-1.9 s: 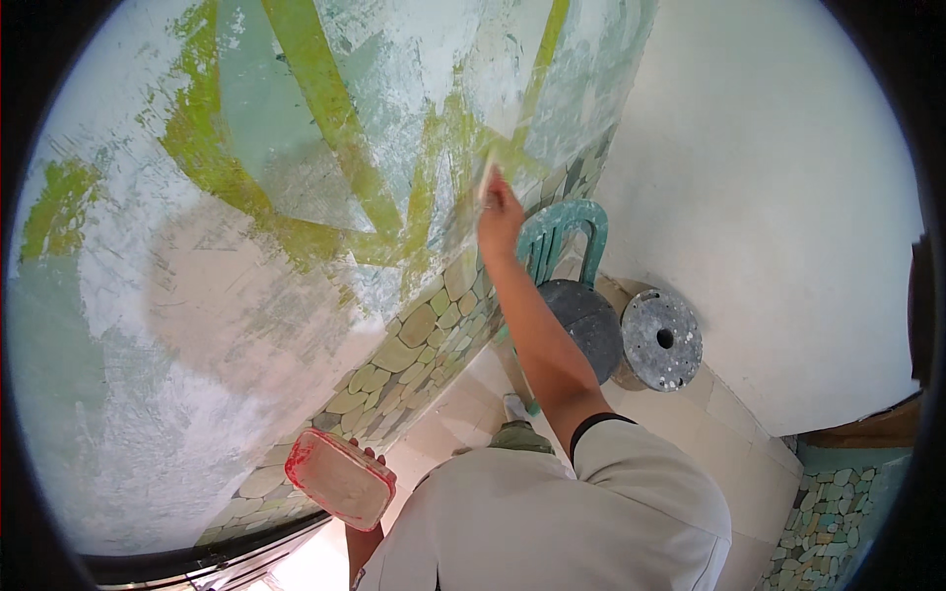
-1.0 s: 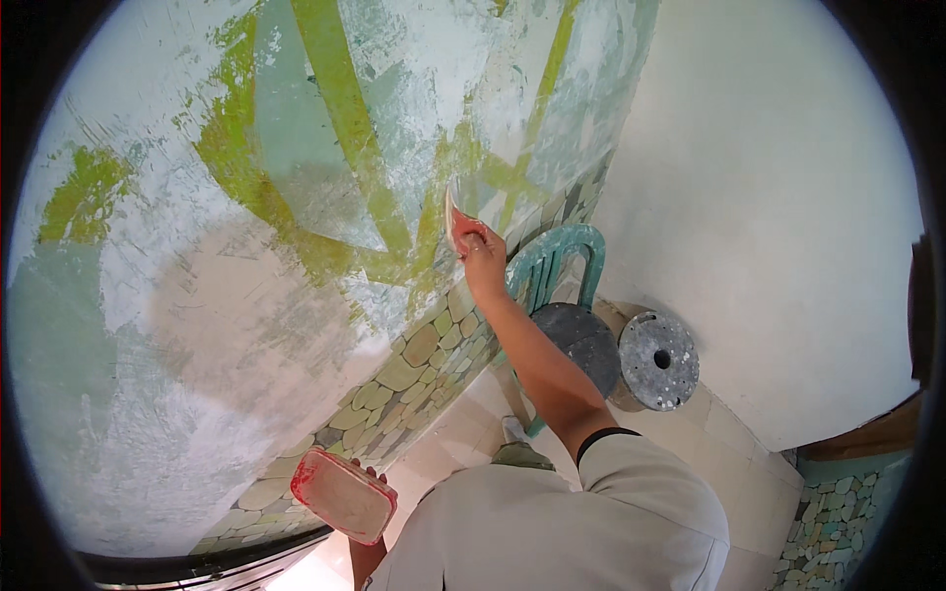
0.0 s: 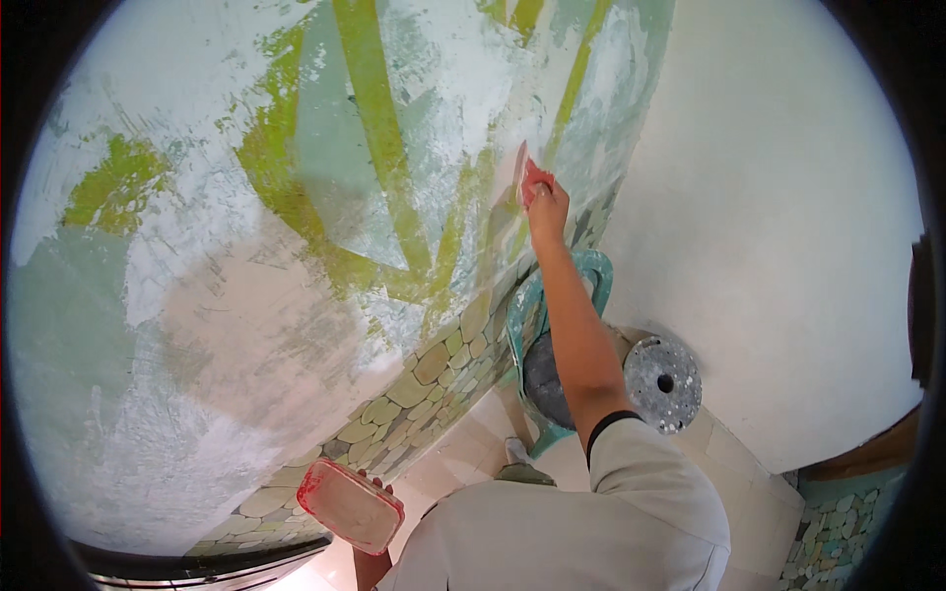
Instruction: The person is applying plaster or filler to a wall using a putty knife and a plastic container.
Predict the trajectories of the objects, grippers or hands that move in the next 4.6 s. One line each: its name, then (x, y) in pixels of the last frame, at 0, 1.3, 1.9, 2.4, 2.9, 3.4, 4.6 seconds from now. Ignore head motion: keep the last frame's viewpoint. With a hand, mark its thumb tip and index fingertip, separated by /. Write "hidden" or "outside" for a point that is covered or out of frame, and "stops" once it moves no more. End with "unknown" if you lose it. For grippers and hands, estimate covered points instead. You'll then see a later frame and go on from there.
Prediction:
red plastic putty knife: (528, 176) (449, 245) (442, 241) (484, 220) (476, 261) (499, 255) (489, 292)
right hand: (534, 185)/(527, 171) (455, 269)/(453, 238) (454, 258)/(451, 234) (491, 236)/(485, 216) (473, 279)/(471, 260) (499, 268)/(495, 253) (490, 300)/(486, 287)

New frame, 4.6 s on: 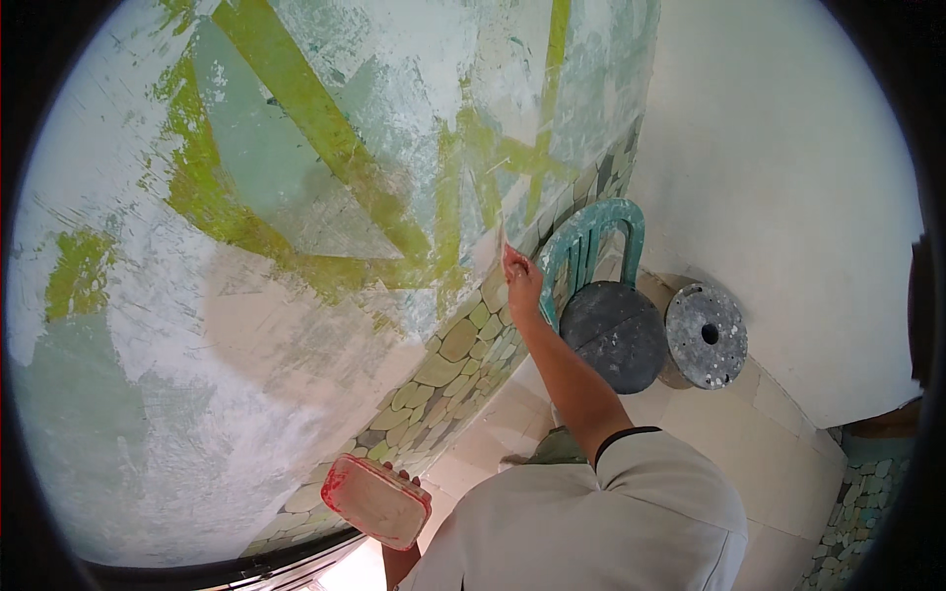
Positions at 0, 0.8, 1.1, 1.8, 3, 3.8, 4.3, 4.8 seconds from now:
red plastic putty knife: (508, 259) (434, 216) (406, 230) (400, 272) (482, 283) (443, 306) (427, 339) (459, 306)
red plastic container of plaster: (375, 501) (379, 501) (374, 511) hidden (375, 509) (374, 513) (379, 515) (390, 522)
right hand: (510, 268)/(504, 254) (460, 240)/(449, 210) (415, 258)/(411, 219) (428, 284)/(412, 262) (477, 299)/(472, 284) (460, 320)/(451, 303) (438, 350)/(431, 327) (465, 319)/(458, 300)

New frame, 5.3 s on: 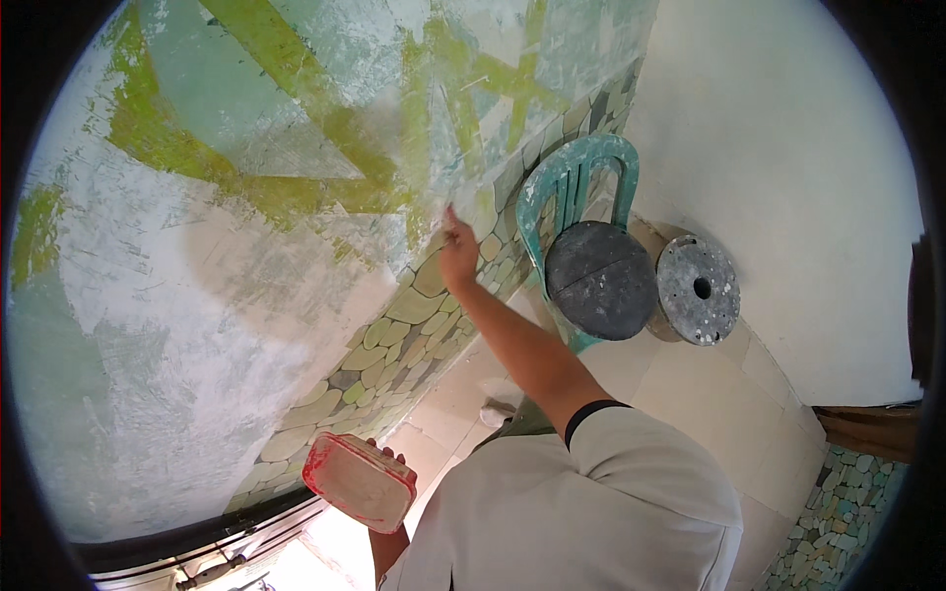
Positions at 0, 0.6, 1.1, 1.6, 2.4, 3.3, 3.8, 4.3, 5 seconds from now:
red plastic putty knife: (449, 217) (444, 232) (484, 332) (561, 453) (562, 458) (581, 442) (555, 396) (519, 363) (507, 312)
red plastic container of plaster: (359, 482) (376, 503) (449, 492) (505, 463) (508, 484) (514, 463) (495, 445) (436, 424) (366, 456)
left hand: (328, 486)/(351, 444) (352, 504)/(377, 463) (423, 500)/(435, 463) (444, 485)/(454, 437) (450, 495)/(455, 453) (463, 511)/(463, 445) (507, 435)/(467, 410) (388, 432)/(406, 390) (335, 460)/(358, 419)
right hand: (454, 235)/(453, 213) (451, 242)/(443, 225) (497, 335)/(485, 326) (596, 451)/(571, 448) (583, 465)/(562, 454) (608, 438)/(588, 429) (587, 390)/(563, 375) (545, 371)/(529, 348) (512, 318)/(512, 302)

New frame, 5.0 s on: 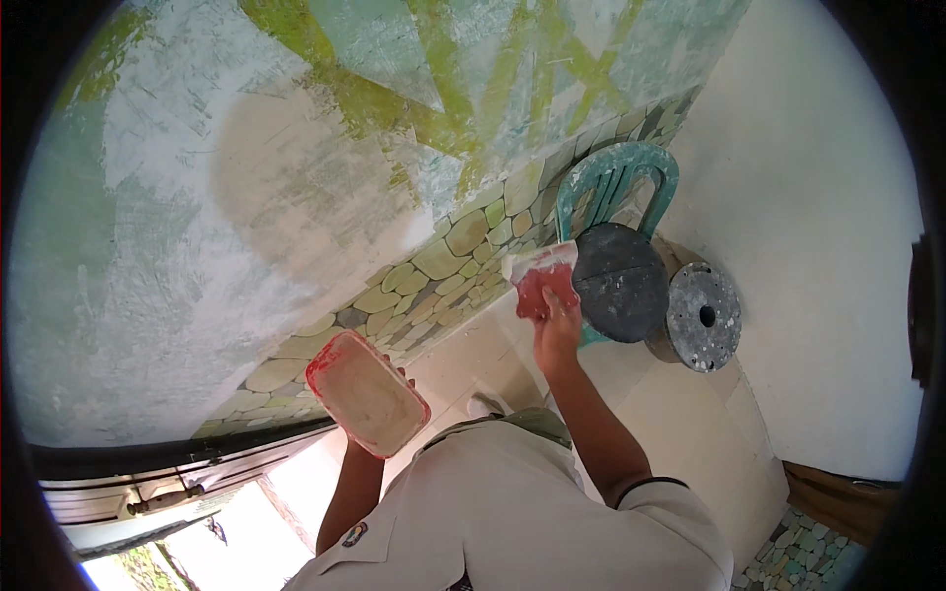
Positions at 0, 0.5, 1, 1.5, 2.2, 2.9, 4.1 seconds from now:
red plastic putty knife: (542, 281) (373, 145) (531, 161) (438, 190) (485, 191) (421, 140) (368, 148)
red plastic container of plaster: (368, 393) (337, 423) (341, 417) (352, 408) (359, 408) (360, 417) (347, 424)
left hand: (336, 390)/(369, 353) (312, 422)/(342, 387) (314, 423)/(343, 384) (328, 409)/(357, 373) (333, 405)/(364, 372) (330, 415)/(367, 383) (331, 426)/(352, 389)
right hand: (546, 287)/(549, 272) (370, 167)/(383, 132) (530, 171)/(530, 159) (457, 202)/(450, 186) (484, 203)/(488, 186) (422, 169)/(429, 133) (386, 158)/(376, 132)

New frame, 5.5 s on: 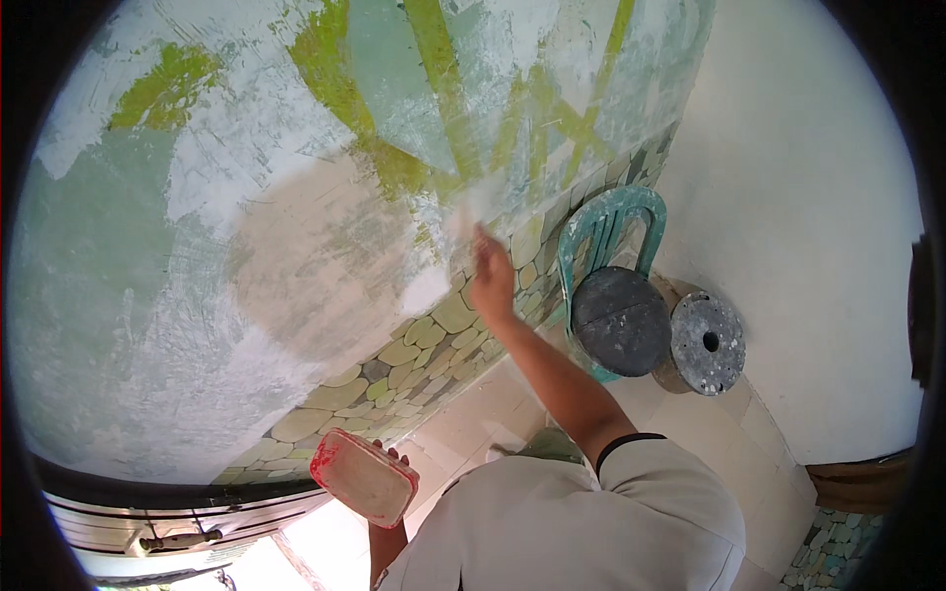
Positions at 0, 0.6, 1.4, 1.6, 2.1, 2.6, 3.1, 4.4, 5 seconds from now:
red plastic putty knife: (477, 236) (460, 275) (441, 267) (500, 248) (483, 266) (445, 280) (486, 233) (365, 175) (366, 197)
left hand: (340, 482)/(361, 443) (337, 482)/(362, 442) (345, 478)/(371, 440) (347, 486)/(379, 446) (338, 489)/(367, 450) (344, 488)/(377, 452) (350, 489)/(371, 457) (354, 486)/(370, 450) (358, 476)/(376, 443)
right hand: (480, 251)/(478, 230) (468, 280)/(463, 264) (458, 285)/(448, 268) (496, 265)/(495, 249) (482, 275)/(478, 261) (448, 287)/(442, 274) (491, 248)/(489, 234) (362, 211)/(370, 168) (385, 219)/(375, 192)

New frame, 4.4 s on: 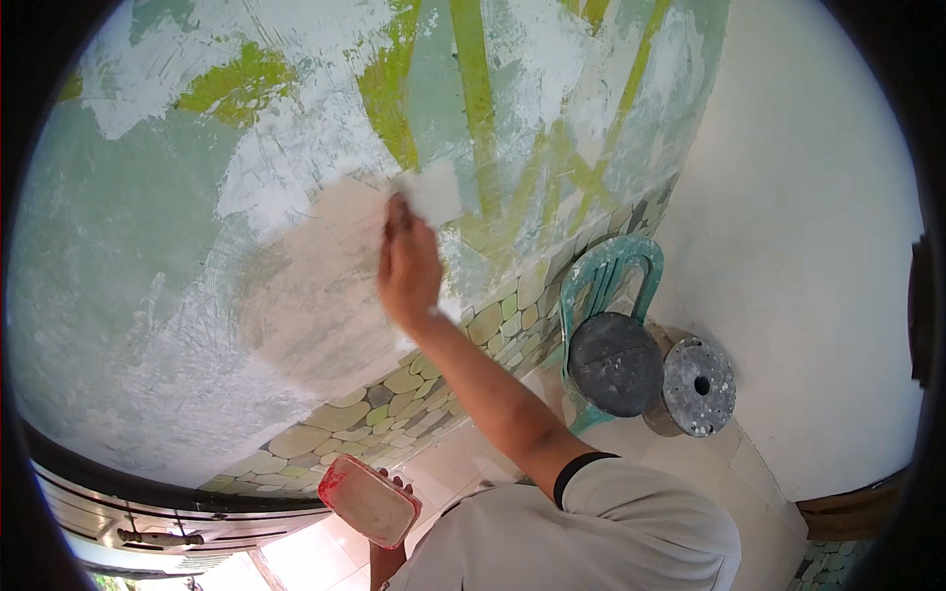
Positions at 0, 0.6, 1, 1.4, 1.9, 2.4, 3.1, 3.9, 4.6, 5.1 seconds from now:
red plastic putty knife: (398, 207) (397, 227) (445, 248) (455, 257) (443, 279) (443, 310) (473, 301) (477, 408) (488, 479) (547, 510)
red plastic container of plaster: (368, 501) (374, 495) (362, 500) (359, 508) (361, 501) (364, 515) (366, 519) (383, 506) (450, 491) (506, 520)
left hand: (351, 505)/(369, 472) (356, 496)/(375, 466) (346, 504)/(361, 470) (342, 506)/(365, 475) (334, 502)/(366, 469) (345, 512)/(372, 482) (343, 519)/(371, 487) (360, 513)/(375, 476) (387, 497)/(419, 449) (434, 542)/(467, 488)
right hand: (391, 240)/(404, 201) (412, 249)/(406, 223) (446, 267)/(450, 244) (445, 279)/(446, 257) (450, 299)/(448, 281) (437, 319)/(435, 299) (462, 312)/(467, 295) (496, 393)/(488, 393) (523, 481)/(504, 472) (566, 513)/(549, 507)

